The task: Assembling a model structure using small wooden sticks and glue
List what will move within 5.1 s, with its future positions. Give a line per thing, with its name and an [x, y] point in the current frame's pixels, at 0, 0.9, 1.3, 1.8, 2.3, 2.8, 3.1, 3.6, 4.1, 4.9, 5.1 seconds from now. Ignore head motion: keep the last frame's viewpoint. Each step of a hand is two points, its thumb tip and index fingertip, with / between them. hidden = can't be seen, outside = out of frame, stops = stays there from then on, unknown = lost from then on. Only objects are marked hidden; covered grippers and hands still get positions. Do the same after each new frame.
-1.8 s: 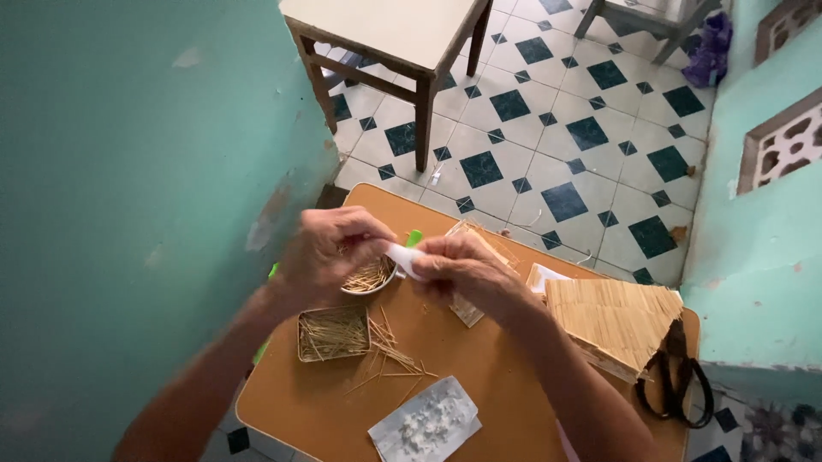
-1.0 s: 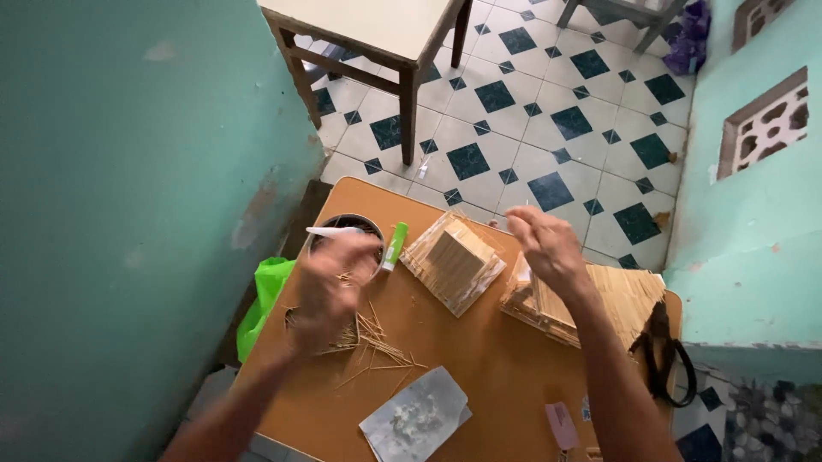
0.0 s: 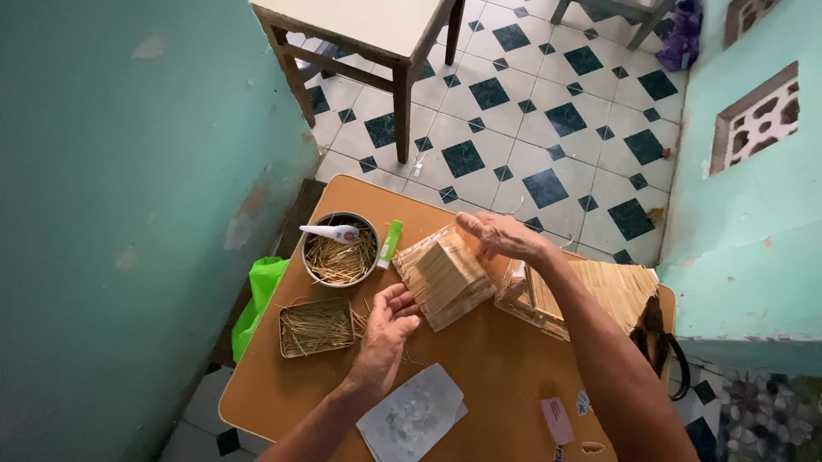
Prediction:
small stick house model: [444, 276] [442, 297] stops
glue-stained paper sheet: [412, 413] [412, 413] [412, 413] [412, 413] [409, 422] [420, 443] [424, 448] [416, 454] stops
left hand: [416, 320]/[405, 286] [404, 322]/[393, 288] [406, 320]/[396, 287] [416, 325]/[400, 286] [375, 403]/[388, 387] [367, 419]/[379, 403] [366, 380]/[372, 371] [376, 355]/[381, 363] [369, 368]/[375, 368] stops
right hand: [459, 216]/[462, 231] [460, 227]/[480, 249] [460, 234]/[464, 246] [477, 261]/[484, 251] [451, 380]/[430, 354] [465, 419]/[462, 410] [475, 441]/[476, 421] [435, 403]/[436, 387] [393, 367]/[393, 366] [390, 360]/[397, 367] [390, 359]/[398, 367]

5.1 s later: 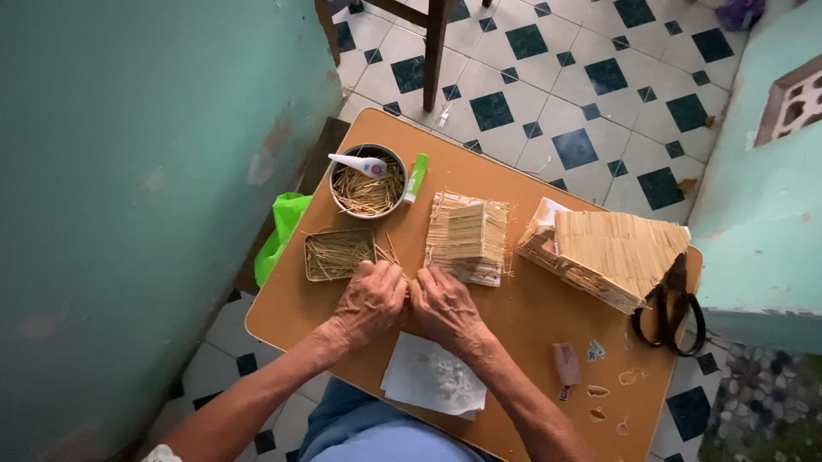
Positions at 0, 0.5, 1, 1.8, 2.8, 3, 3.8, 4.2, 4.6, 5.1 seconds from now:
thin wooden stick: hidden [422, 295] [447, 280] [452, 269] [447, 267] [445, 265] hidden hidden hidden hidden
left hand: [395, 297]/[395, 296] [408, 293]/[412, 294] [429, 270]/[428, 273] [430, 265]/[430, 267] [430, 261]/[431, 264] [429, 256]/[433, 261] [427, 249]/[433, 253] [427, 250]/[433, 244] [422, 248]/[425, 254] [424, 250]/[426, 254]
right hand: [411, 291]/[419, 298] [431, 293]/[429, 301] [462, 286]/[463, 289] [477, 275]/[477, 275] [460, 273]/[459, 264] [456, 266]/[454, 259] [451, 260]/[451, 259] stops

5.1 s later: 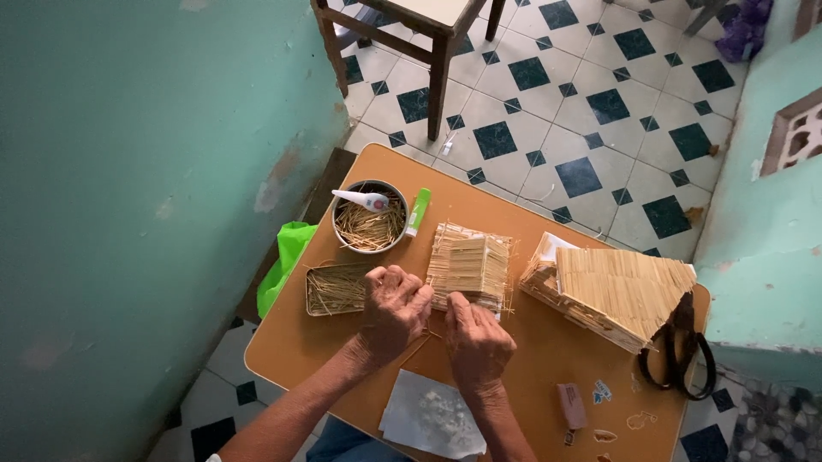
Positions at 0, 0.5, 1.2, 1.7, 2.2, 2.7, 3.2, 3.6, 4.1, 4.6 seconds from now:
left hand: [424, 289]/[427, 293] [426, 292]/[428, 293] [427, 293]/[426, 298] [424, 291]/[422, 296] [443, 296]/[444, 297] stops
right hand: [453, 298]/[453, 300] [456, 299]/[454, 298] [453, 307]/[452, 306] [452, 306]/[451, 307] [455, 301]/[457, 297] [458, 301]/[459, 295] [490, 320]/[486, 299] [474, 310]/[479, 303] [478, 307]/[475, 298] [471, 309]/[472, 303]

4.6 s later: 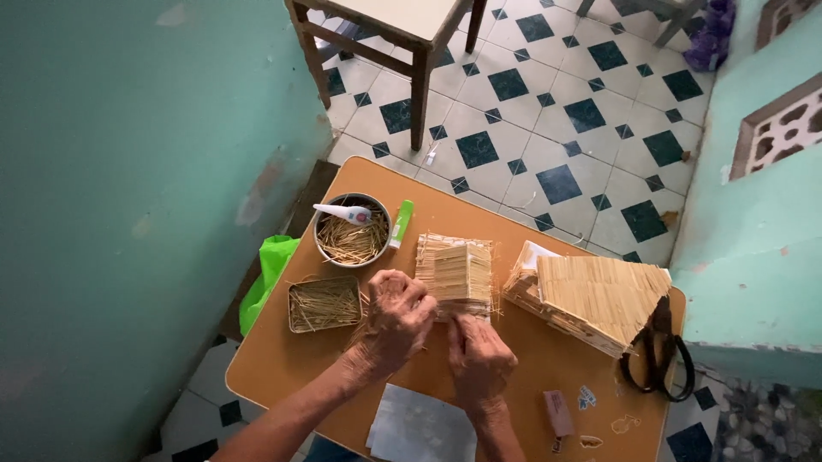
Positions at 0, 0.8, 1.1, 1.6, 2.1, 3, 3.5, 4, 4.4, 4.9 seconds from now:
left hand: [428, 303]/[427, 307] [423, 314]/[427, 310] [411, 332]/[413, 323] unknown
right hand: [455, 320]/[456, 314] [462, 330]/[462, 319] [495, 356]/[491, 346] [537, 396]/[532, 379] [594, 427]/[587, 410] [499, 417]/[491, 406] [523, 421]/[515, 411] [521, 417]/[513, 404] [514, 412]/[507, 400] [507, 412]/[500, 402]

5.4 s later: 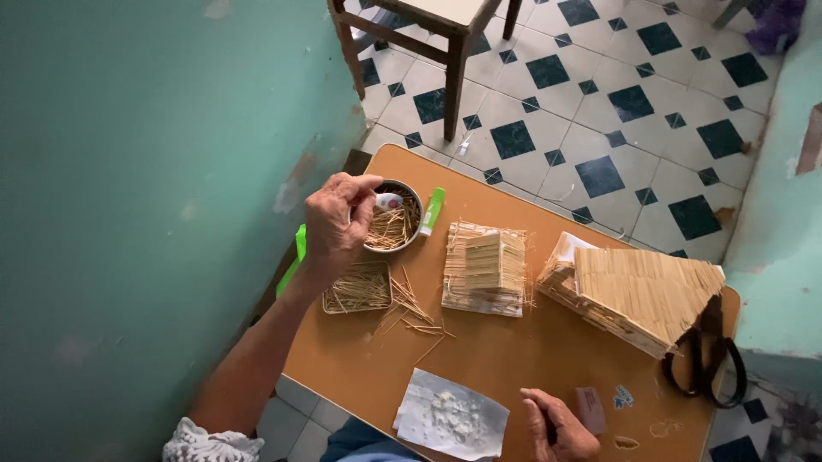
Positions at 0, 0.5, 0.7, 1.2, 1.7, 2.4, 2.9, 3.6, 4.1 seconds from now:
thin wooden stick: hidden hidden hidden hidden hidden [482, 295] [499, 305] hidden hidden
left hand: [370, 194]/[379, 178] [372, 210]/[381, 200] [360, 200]/[370, 189] [353, 218]/[377, 202] [339, 203]/[351, 205] [469, 291]/[471, 283] [485, 295]/[481, 300] [388, 283]/[389, 281] [384, 284]/[386, 279]
right hand: [529, 401]/[524, 391] [525, 398]/[520, 388] [516, 387]/[512, 380] [424, 333]/[425, 329] [449, 321]/[450, 315] [502, 299]/[501, 295] [510, 306]/[516, 299] [472, 300]/[466, 296] [470, 298]/[467, 297]

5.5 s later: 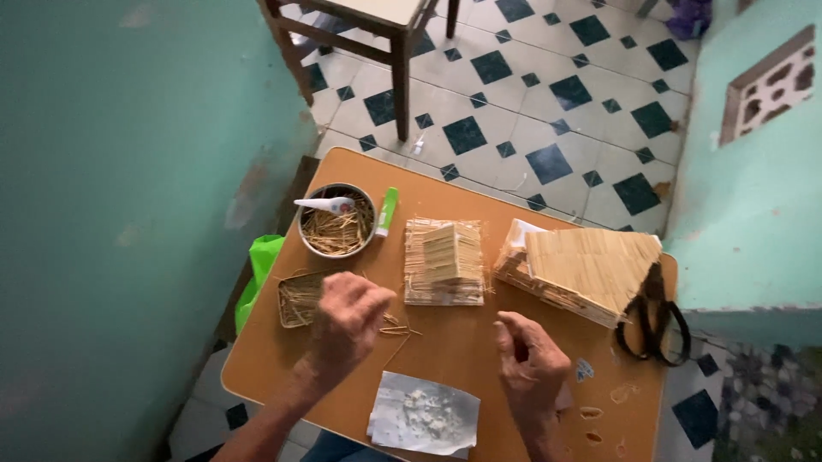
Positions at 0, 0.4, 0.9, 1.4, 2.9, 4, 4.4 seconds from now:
left hand: [389, 297]/[393, 297] [438, 295]/[452, 294] [453, 306]/[453, 301] [457, 300]/[455, 300] [438, 297]/[449, 300] [442, 297]/[446, 295] [438, 296]/[438, 293]
right hand: [501, 325]/[501, 315] [505, 315]/[505, 305] [496, 306]/[497, 296] [478, 293]/[477, 292] [476, 284]/[478, 288] [465, 293]/[467, 294] [468, 298]/[463, 293]

